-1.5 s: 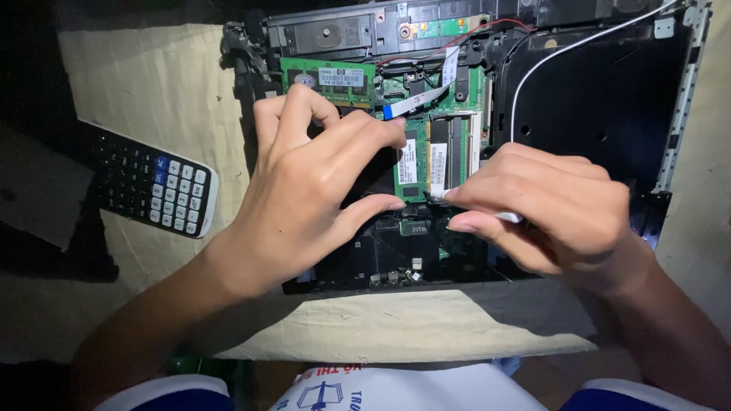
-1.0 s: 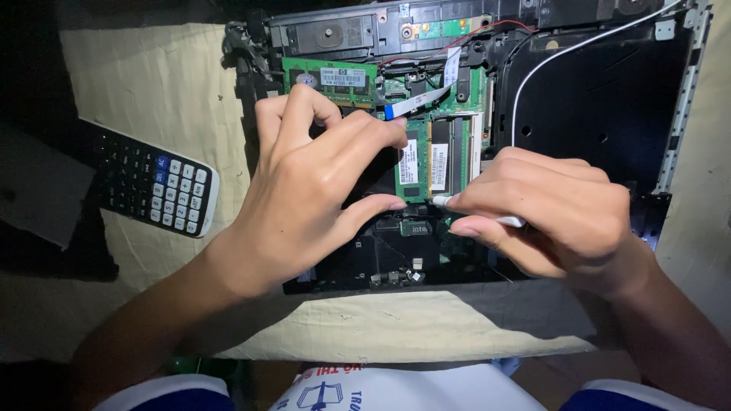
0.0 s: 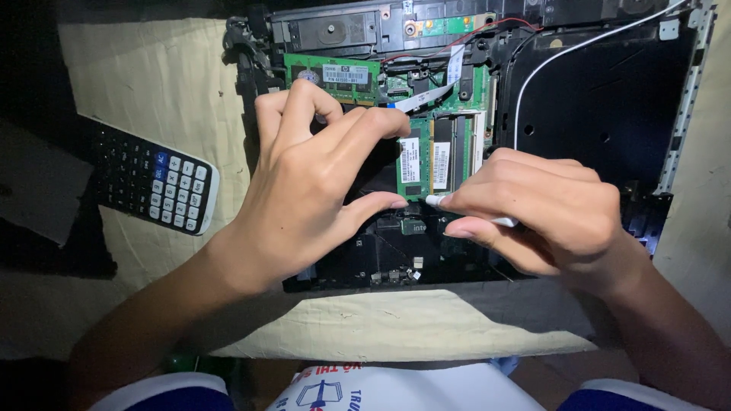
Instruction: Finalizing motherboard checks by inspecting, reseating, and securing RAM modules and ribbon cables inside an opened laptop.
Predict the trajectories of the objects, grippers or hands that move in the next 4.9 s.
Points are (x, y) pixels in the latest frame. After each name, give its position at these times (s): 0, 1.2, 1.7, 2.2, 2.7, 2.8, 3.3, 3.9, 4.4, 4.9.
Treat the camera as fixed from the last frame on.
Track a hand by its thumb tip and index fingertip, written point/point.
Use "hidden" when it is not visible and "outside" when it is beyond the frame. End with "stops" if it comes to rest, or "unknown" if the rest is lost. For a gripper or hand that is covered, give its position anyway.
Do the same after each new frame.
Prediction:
green RAM module with white label: (413, 160) (412, 162) (413, 163) (413, 166) (415, 164) (420, 167) (421, 152) (360, 128) (405, 155) (405, 155)
small white screwdriver: (468, 210) (448, 185) (450, 163) (456, 151) (476, 155) (480, 156) (525, 168) (540, 167) (504, 181) (503, 175)
left hand: (412, 209)/(395, 133) (414, 225)/(389, 116) (416, 223)/(390, 116) (414, 222)/(391, 121) (404, 206)/(401, 131) (398, 200)/(412, 134) (396, 157)/(415, 139) (308, 114)/(318, 137) (362, 174)/(332, 167) (354, 178)/(335, 130)
right hand: (446, 226)/(449, 204) (433, 211)/(433, 180) (441, 185)/(441, 157) (446, 173)/(448, 143) (461, 163)/(461, 145) (465, 164)/(463, 145) (502, 165)/(500, 158) (508, 175)/(503, 163) (472, 196)/(480, 179) (478, 182)/(480, 174)

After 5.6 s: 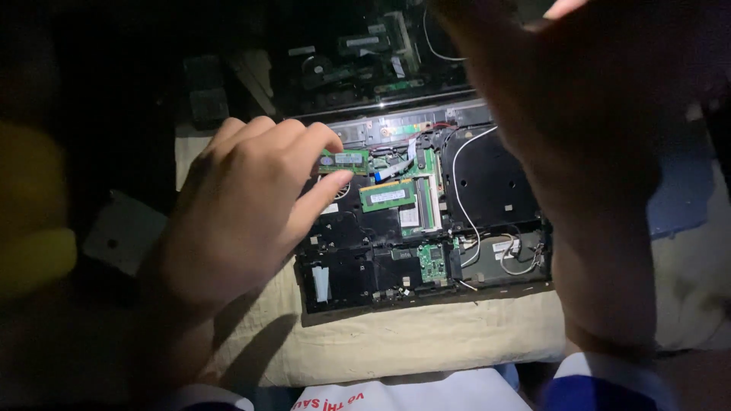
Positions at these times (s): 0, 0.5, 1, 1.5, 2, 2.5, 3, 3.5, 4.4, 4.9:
small white screwdriver: (507, 86) outside (522, 7) (516, 5) outside outside hidden hidden (428, 171) (430, 170)
left hand: (351, 182)/(334, 155) (276, 30)/outside (345, 18)/outside (341, 26)/outside (341, 23)/outside (316, 43)/outside (254, 162)/(276, 83) (357, 201)/(356, 188) (371, 214)/(360, 186) (380, 216)/(374, 179)
right hand: outside outside (369, 1)/outside (350, 2)/outside outside outside unknown

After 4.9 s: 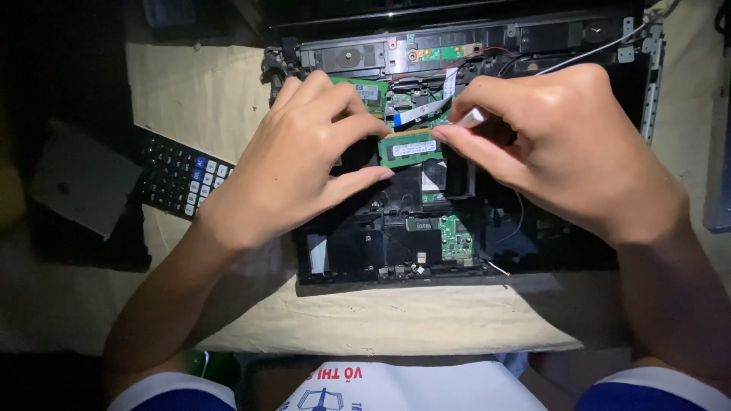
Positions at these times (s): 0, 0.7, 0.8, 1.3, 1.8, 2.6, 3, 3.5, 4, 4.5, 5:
small white screwdriver: (468, 120) (455, 125) (454, 124) (448, 124) (449, 125) (554, 103) (503, 103) (501, 104) (477, 115) (467, 116) (471, 117)
left hand: (392, 177)/(388, 127) (385, 168)/(382, 136) (386, 169)/(383, 138) (389, 163)/(382, 139) (390, 167)/(383, 135) (389, 162)/(377, 136) (391, 162)/(380, 137) (392, 165)/(375, 141) stops
right hand: (444, 134)/(468, 130) (422, 138)/(452, 135) (420, 137)/(449, 133) (412, 137)/(443, 130) (408, 140)/(441, 133) (548, 116)/(537, 88) (496, 119)/(484, 103) (494, 114)/(486, 100) (487, 104)/(502, 112) (468, 114)/(495, 113) (468, 124)/(459, 97)

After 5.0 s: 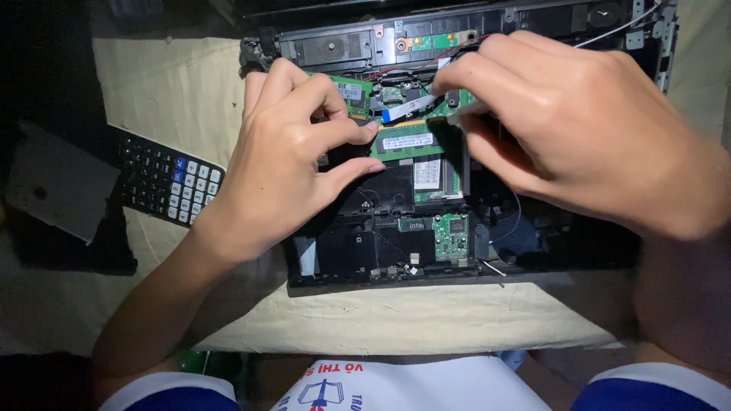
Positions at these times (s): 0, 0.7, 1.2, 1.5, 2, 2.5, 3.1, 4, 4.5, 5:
green RAM module with white label: (409, 139) (409, 139) (408, 140) (408, 140) (408, 140) (408, 141) (407, 142) (421, 148) (343, 70) (391, 118)
small white screwdriver: (468, 111) (470, 106) (465, 109) (459, 110) (442, 112) (444, 117) (435, 143) (581, 11) (593, 36) (615, 84)
left hand: (387, 166)/(368, 135) (386, 166)/(372, 133) (388, 165)/(372, 134) (387, 165)/(373, 134) (388, 164)/(372, 135) (387, 164)/(373, 133) (387, 167)/(374, 133) (399, 152)/(381, 176) (368, 154)/(373, 160) (404, 167)/(385, 182)
right hand: (465, 118)/(455, 88) (463, 114)/(462, 90) (453, 119)/(445, 92) (445, 119)/(436, 93) (436, 119)/(432, 99) (442, 126)/(428, 97) (438, 150)/(414, 122) (641, 5)/(575, 44) (477, 200)/(477, 175) (470, 250)/(448, 252)

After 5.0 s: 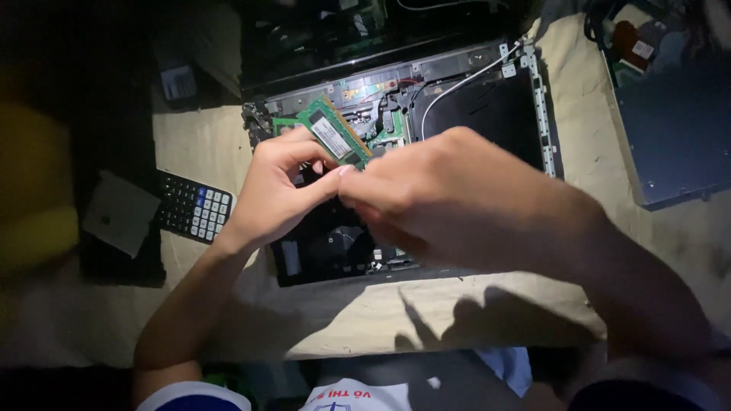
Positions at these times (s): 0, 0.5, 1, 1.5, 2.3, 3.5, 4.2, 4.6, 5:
green RAM module with white label: (333, 134) (333, 112) (370, 113) (362, 111) (376, 168) stops
small white screwdriver: (462, 88) (423, 127) (409, 93) (402, 102) (489, 116) (478, 126) (474, 127) (470, 129) (469, 130)
left hand: (348, 168)/(337, 181) (345, 159)/(351, 162) (365, 157)/(356, 174) (354, 139)/(340, 129) (369, 172)/(364, 157) (376, 172)/(369, 148) (377, 176)/(360, 157) (376, 182)/(375, 154) (362, 201)/(367, 178)
right hand: (377, 206)/(357, 205) (388, 186)/(401, 169) (373, 105)/(400, 127) (365, 111)/(385, 128) (455, 112)/(454, 117) (447, 129)/(448, 126) (445, 132)/(446, 125) stops

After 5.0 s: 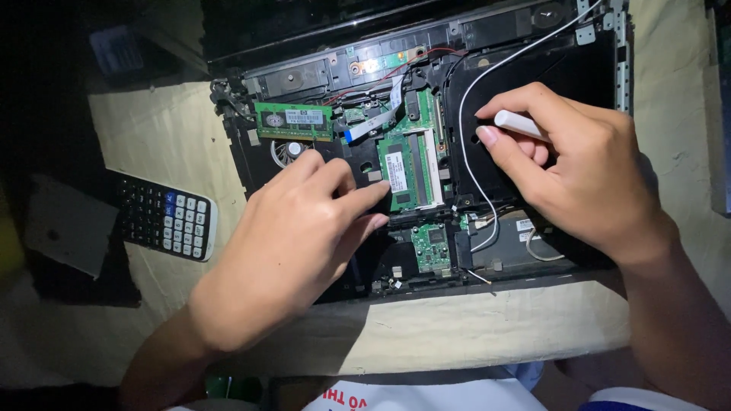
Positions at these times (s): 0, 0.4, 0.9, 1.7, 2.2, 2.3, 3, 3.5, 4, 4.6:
green RAM module with white label: (399, 172) (400, 172) (400, 172) (400, 172) (400, 172) (400, 172) (403, 175) (391, 175) (383, 173) (318, 189)
small white screwdriver: (522, 126) (505, 141) (455, 140) (417, 101) (419, 96) (421, 96) (422, 97) (454, 73) (459, 69) (470, 58)
left hand: (380, 218)/(385, 187) (338, 178)/(341, 150) (278, 149)/(286, 130) (341, 178)/(338, 156) (390, 219)/(378, 134) (396, 219)/(383, 141) (394, 204)/(371, 156) (331, 201)/(306, 154) (391, 182)/(355, 188) (308, 182)/(303, 193)
right hand: (487, 130)/(484, 120) (482, 129)/(478, 138) (428, 144)/(438, 137) (394, 96)/(409, 108) (398, 90)/(408, 104) (397, 91)/(409, 104) (398, 94)/(412, 100) (431, 60)/(446, 86) (436, 52)/(449, 82) (448, 46)/(461, 68)

